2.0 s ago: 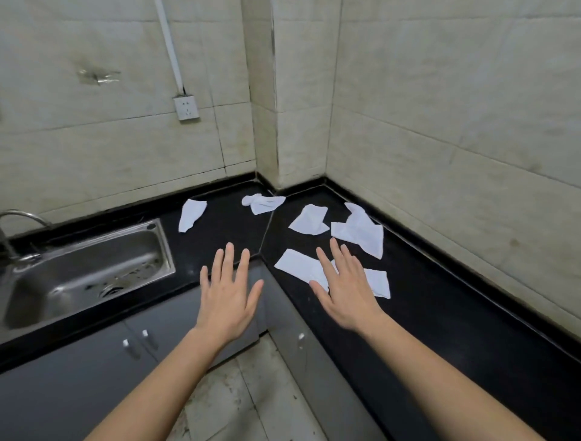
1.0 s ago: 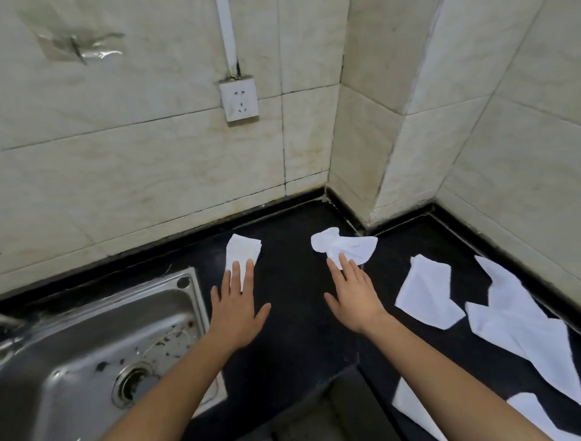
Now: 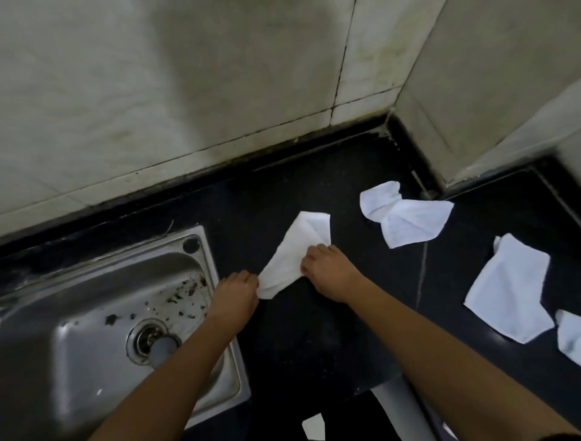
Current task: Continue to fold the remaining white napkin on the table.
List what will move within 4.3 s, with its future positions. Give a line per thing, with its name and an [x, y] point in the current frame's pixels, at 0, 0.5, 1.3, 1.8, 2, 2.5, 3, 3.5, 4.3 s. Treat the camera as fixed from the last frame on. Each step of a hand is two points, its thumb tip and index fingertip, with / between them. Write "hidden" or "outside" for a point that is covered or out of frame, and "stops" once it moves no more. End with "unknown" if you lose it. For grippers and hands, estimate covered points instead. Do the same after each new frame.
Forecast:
white cloth napkin: [294, 253] [296, 246] [301, 280] [326, 234] [321, 267] [317, 315] [313, 293] [312, 287] [310, 288]
left hand: [244, 308]/[248, 299] [280, 240]/[282, 233] [272, 273]/[275, 267] [269, 245]/[273, 231] [272, 308]/[275, 302] [274, 375]/[279, 369] [263, 284]/[261, 279] [262, 272]/[260, 268] [290, 293]/[279, 264]
right hand: [310, 271]/[307, 266] [308, 257]/[309, 219] [368, 259]/[362, 255] [413, 234]/[409, 226] [388, 303]/[383, 294] [376, 359]/[369, 353] [359, 269]/[357, 263] [357, 261]/[354, 255] [333, 288]/[337, 258]

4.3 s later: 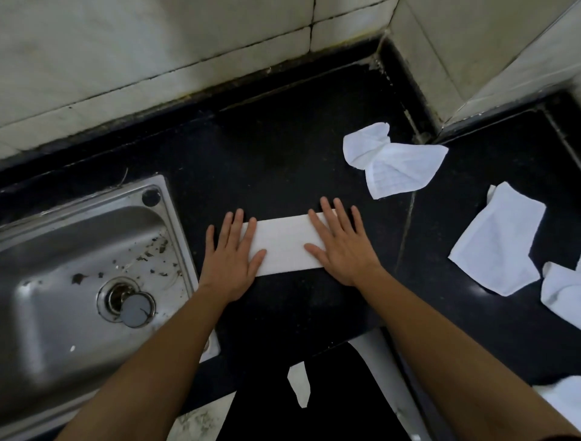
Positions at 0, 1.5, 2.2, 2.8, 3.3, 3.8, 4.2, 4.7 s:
white cloth napkin: [285, 244] [256, 248] [253, 249] [254, 251] [256, 249] [271, 243] [311, 258] outside
left hand: [262, 249]/[250, 218] [201, 239]/[215, 240] [221, 244]/[214, 227] [237, 270]/[224, 239] [241, 268]/[227, 235] [211, 241]/[201, 230] [283, 250]/[296, 247] [519, 437]/[528, 414]
right hand: [309, 243]/[315, 211] [266, 239]/[270, 224] [276, 239]/[271, 224] [267, 267]/[274, 221] [272, 237]/[284, 234] [280, 232]/[283, 226] [330, 262]/[324, 241] outside

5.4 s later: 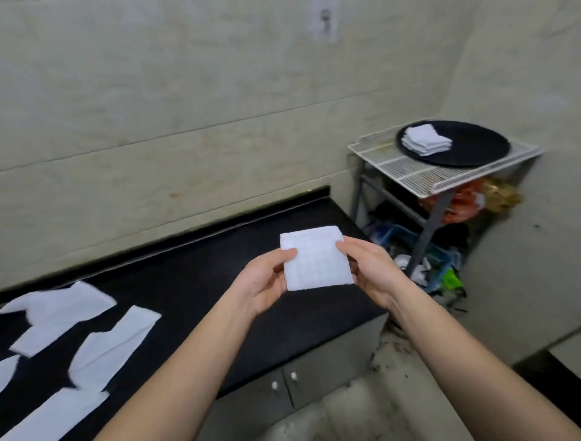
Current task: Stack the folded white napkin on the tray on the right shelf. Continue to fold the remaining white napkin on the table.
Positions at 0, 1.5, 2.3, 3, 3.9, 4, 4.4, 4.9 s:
white cloth napkin: [316, 258] [454, 120] [427, 130] [430, 130] [434, 128] [434, 128] hidden hidden
left hand: [296, 255]/[302, 254] [438, 121]/[433, 124] [412, 132]/[406, 134] [421, 133]/[408, 124] [325, 169]/[295, 160] [305, 184]/[270, 175] [112, 360]/[46, 364] outside
right hand: [338, 245]/[328, 241] [457, 117]/[449, 118] [432, 125]/[426, 125] [433, 131]/[425, 123] [356, 148]/[345, 123] [337, 158]/[325, 131] [171, 288]/[148, 253] [72, 365]/[44, 339]

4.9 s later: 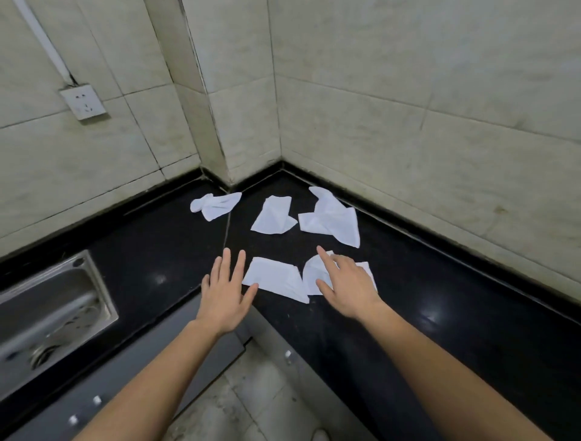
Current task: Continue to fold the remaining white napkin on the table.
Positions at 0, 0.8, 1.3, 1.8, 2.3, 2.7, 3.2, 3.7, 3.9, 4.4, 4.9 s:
white cloth napkin: [277, 277] [270, 277] [239, 251] [207, 223] [173, 221] [159, 201] [185, 267] [185, 260] [185, 257] [191, 259] [184, 255]
left hand: [255, 282]/[239, 250] [254, 264]/[259, 253] [218, 239]/[220, 235] [193, 205]/[194, 202] [143, 208]/[141, 204] [127, 194]/[127, 189] [144, 313]/[152, 303] [149, 274]/[152, 272] [152, 260]/[150, 259] [157, 258]/[156, 258] [170, 252]/[168, 241]
right hand: [319, 277]/[323, 245] [285, 273]/[295, 263] [259, 246]/[256, 245] [207, 229]/[213, 219] [208, 206]/[209, 209] [199, 188]/[198, 188] [217, 273]/[217, 275] [216, 256]/[218, 252] [212, 241]/[213, 240] [216, 236]/[218, 237] [194, 242]/[196, 232]

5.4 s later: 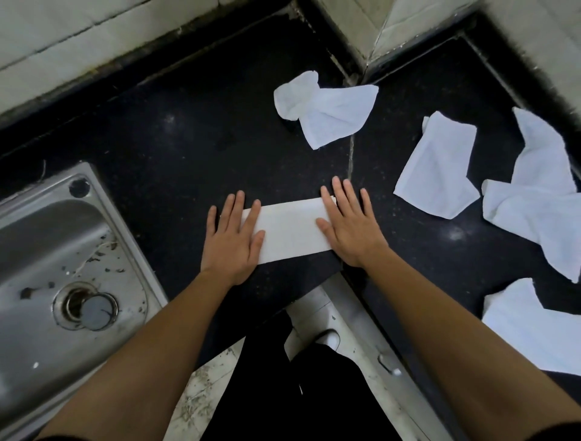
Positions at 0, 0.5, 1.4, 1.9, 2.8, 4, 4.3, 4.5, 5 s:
white cloth napkin: [289, 229] [294, 228] [275, 233] [251, 223] [251, 236] [259, 227] [297, 205] [386, 234] outside
left hand: [259, 230]/[252, 201] [289, 242]/[279, 202] [221, 228]/[215, 227] [220, 231]/[217, 228] [218, 215]/[219, 223] [205, 231]/[204, 219] [256, 220]/[275, 208] [346, 208]/[367, 212] outside
right hand: [321, 218]/[327, 188] [330, 224]/[337, 225] [319, 217]/[320, 216] [234, 238]/[241, 240] [263, 256]/[270, 203] [272, 212]/[270, 210] [318, 193]/[309, 189] [419, 228]/[400, 218] outside

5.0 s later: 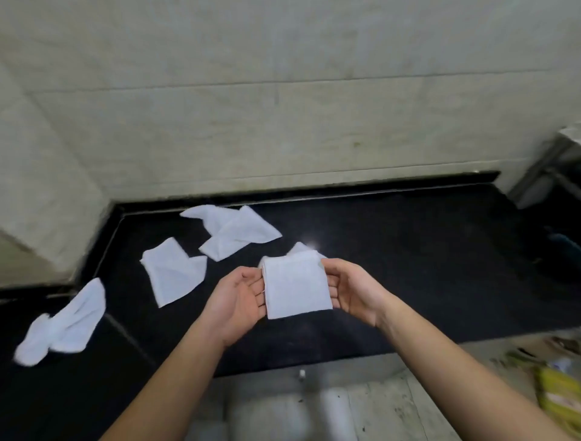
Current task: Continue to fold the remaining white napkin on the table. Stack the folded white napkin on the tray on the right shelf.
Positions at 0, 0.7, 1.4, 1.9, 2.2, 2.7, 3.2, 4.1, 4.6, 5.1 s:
white cloth napkin: [297, 286] outside outside outside outside outside outside hidden hidden hidden
left hand: [262, 275]/[279, 272] outside outside outside outside outside outside [541, 271]/[484, 260] [394, 332]/[348, 326] [292, 280]/[262, 260]
right hand: [320, 265]/[304, 273] outside outside outside outside outside outside [521, 219]/[503, 178] [398, 274]/[380, 237] [328, 259]/[319, 243]

